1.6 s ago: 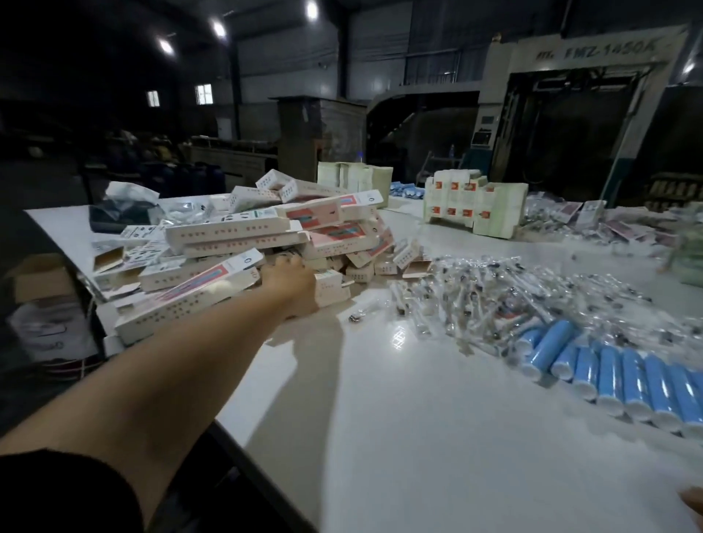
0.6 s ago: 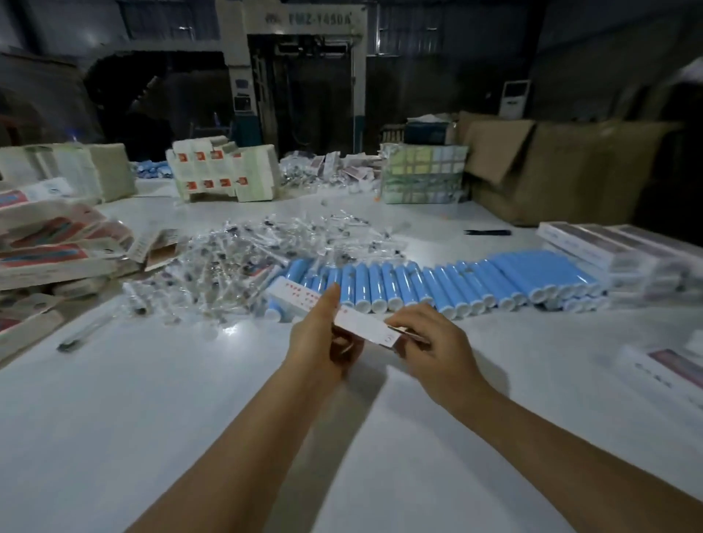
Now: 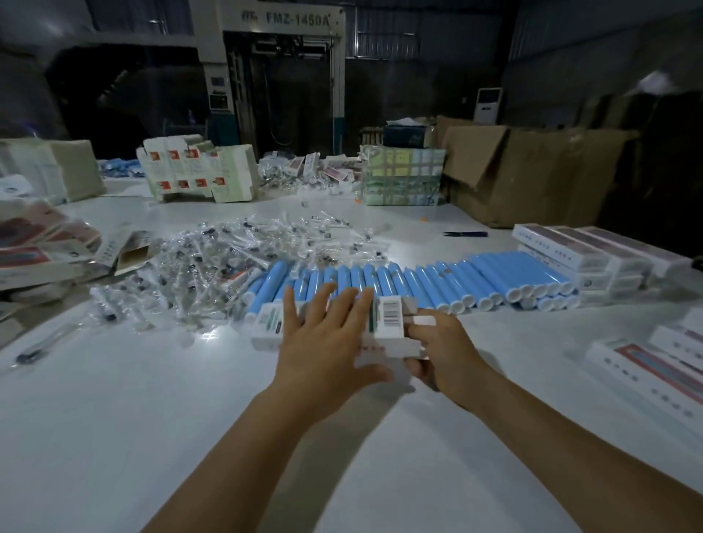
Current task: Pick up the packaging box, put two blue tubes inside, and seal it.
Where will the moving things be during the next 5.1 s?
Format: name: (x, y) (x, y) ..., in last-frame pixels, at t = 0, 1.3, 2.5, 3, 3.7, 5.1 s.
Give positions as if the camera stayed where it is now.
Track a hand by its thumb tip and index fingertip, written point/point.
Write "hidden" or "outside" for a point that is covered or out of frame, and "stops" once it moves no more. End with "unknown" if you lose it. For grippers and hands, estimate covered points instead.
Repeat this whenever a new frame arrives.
white and pink packaging box: (335, 326) (349, 362) (354, 358) (344, 359) (350, 354) (340, 351)
blue tube with white cap: (269, 288) (341, 259) hidden hidden hidden hidden
clear wrapped applicator: hidden hidden hidden (276, 274) (470, 327) hidden
left hand: (396, 365)/(368, 277) (387, 359)/(369, 326) (394, 354)/(374, 321) (397, 356)/(373, 319) (404, 353)/(379, 313) (400, 337)/(365, 294)
right hand: (397, 328)/(381, 325) (345, 224)/(351, 206) (411, 300)/(401, 309) (296, 275)/(285, 277) (488, 305)/(492, 301) (425, 331)/(419, 306)

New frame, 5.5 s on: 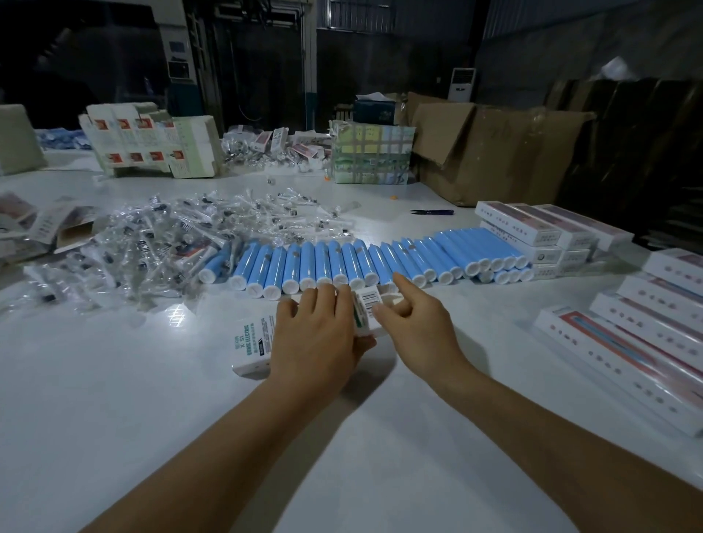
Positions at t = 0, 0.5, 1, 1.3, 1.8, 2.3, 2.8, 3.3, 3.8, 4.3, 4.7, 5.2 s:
white and pink packaging box: (313, 329) (311, 331) (328, 328) (326, 334) (323, 330) (333, 335) (323, 330) (321, 336) (315, 334) (344, 267) (329, 303) (515, 280)
left hand: (377, 326)/(343, 277) (377, 323)/(343, 277) (391, 319)/(351, 283) (363, 349)/(347, 300) (382, 327)/(344, 290) (380, 342)/(350, 301) (376, 331)/(344, 289) (388, 328)/(353, 280) (374, 317)/(348, 272) (382, 260)/(360, 247) (291, 250)/(325, 262) (368, 341)/(374, 348)
right hand: (376, 298)/(392, 264) (377, 295)/(369, 291) (387, 290)/(381, 278) (378, 297)/(387, 264) (397, 287)/(376, 282) (401, 299)/(383, 282) (392, 298)/(371, 299) (382, 302)/(384, 271) (382, 305)/(380, 282) (384, 286)/(401, 250) (342, 328)/(344, 277) (521, 288)/(508, 257)

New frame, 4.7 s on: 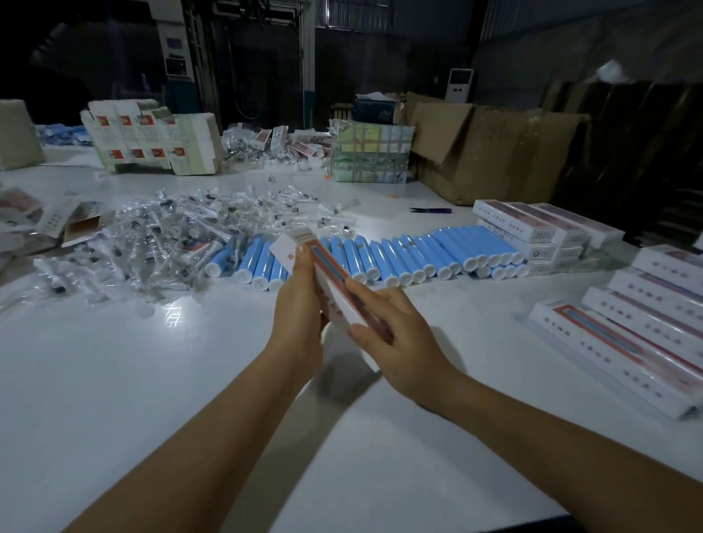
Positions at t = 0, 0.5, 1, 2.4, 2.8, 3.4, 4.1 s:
white and pink packaging box: (336, 292) (512, 272) (647, 329) hidden hidden hidden (622, 319)
white and pink packaging box: hidden hidden hidden outside hidden hidden (289, 336)
left hand: (299, 243)/(331, 255) (370, 332)/(376, 339) (368, 339)/(374, 332) unknown
right hand: (347, 318)/(349, 269) (517, 281)/(504, 252) (639, 337)/(641, 308) unknown

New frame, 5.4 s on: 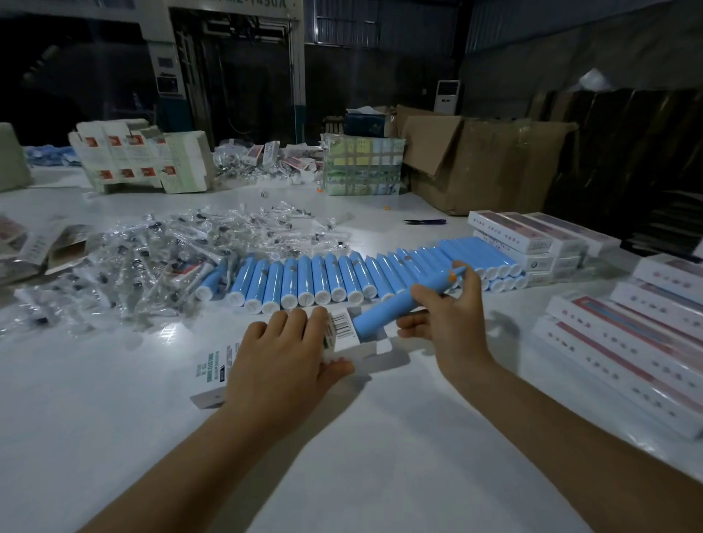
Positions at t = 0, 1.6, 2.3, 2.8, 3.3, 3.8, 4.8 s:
white and pink packaging box: (280, 357) (286, 360) (286, 357) (282, 348) (278, 352) (284, 357) (301, 360)
clear wrapped applicator: hidden (181, 262) (378, 320) hidden hidden hidden hidden
left hand: (350, 362)/(312, 329) (331, 364)/(311, 330) (349, 366)/(315, 321) (349, 345)/(308, 308) (350, 351)/(306, 311) (350, 369)/(312, 321) (359, 365)/(333, 303)
right hand: (412, 287)/(441, 259) (189, 259)/(184, 257) (377, 309)/(386, 315) (402, 312)/(385, 324) (361, 333)/(355, 304) (353, 331)/(355, 313) (352, 328)/(343, 318)

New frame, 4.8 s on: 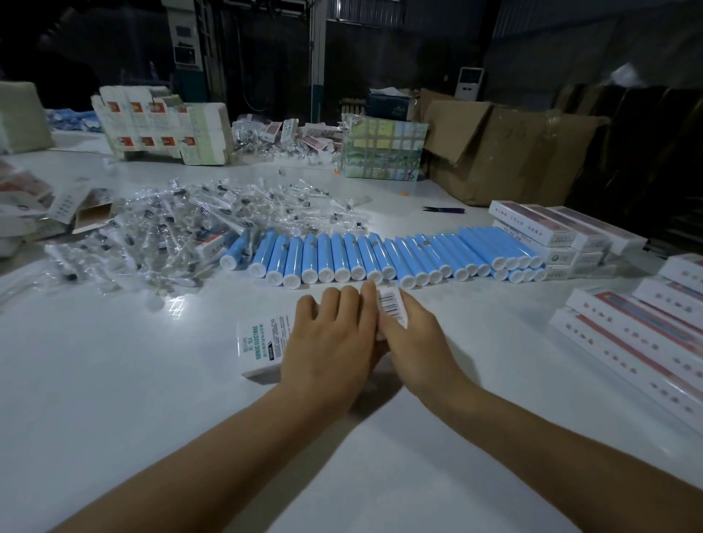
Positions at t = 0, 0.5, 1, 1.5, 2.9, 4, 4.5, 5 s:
white and pink packaging box: (323, 332) (323, 329) (326, 332) (321, 332) (311, 339) (325, 297) (584, 249) (646, 318)
left hand: (380, 341)/(358, 279) (380, 330)/(349, 282) (380, 336)/(355, 283) (377, 339)/(354, 284) (375, 339)/(352, 288) (329, 332)/(331, 329) unknown
right hand: (376, 304)/(366, 294) (403, 292)/(371, 293) (401, 302)/(382, 287) (392, 304)/(385, 281) (370, 305)/(375, 276) (372, 317)/(364, 273) (693, 268)/(678, 228) (665, 299)/(663, 275)

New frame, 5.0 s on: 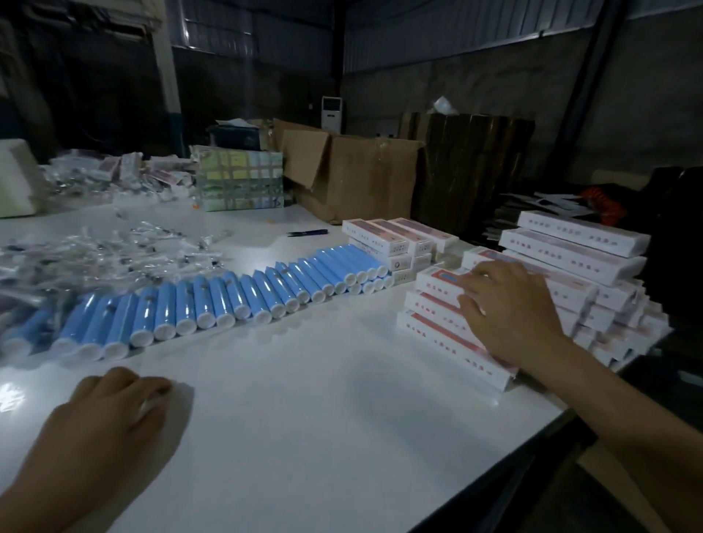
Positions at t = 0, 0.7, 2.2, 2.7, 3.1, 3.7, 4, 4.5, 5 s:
white and pink packaging box: (472, 299) hidden hidden (431, 292) stops
white and pink packaging box: hidden hidden hidden (97, 417) (114, 419) (127, 416) (133, 413) (126, 404) (129, 402)
blue tube with white cap: hidden hidden hidden (252, 292) (252, 292) (252, 292) (255, 298) (305, 288) hidden
left hand: (152, 417)/(167, 399) (163, 388)/(169, 375) unknown
right hand: (456, 290)/(455, 270) (196, 379)/(182, 382) unknown

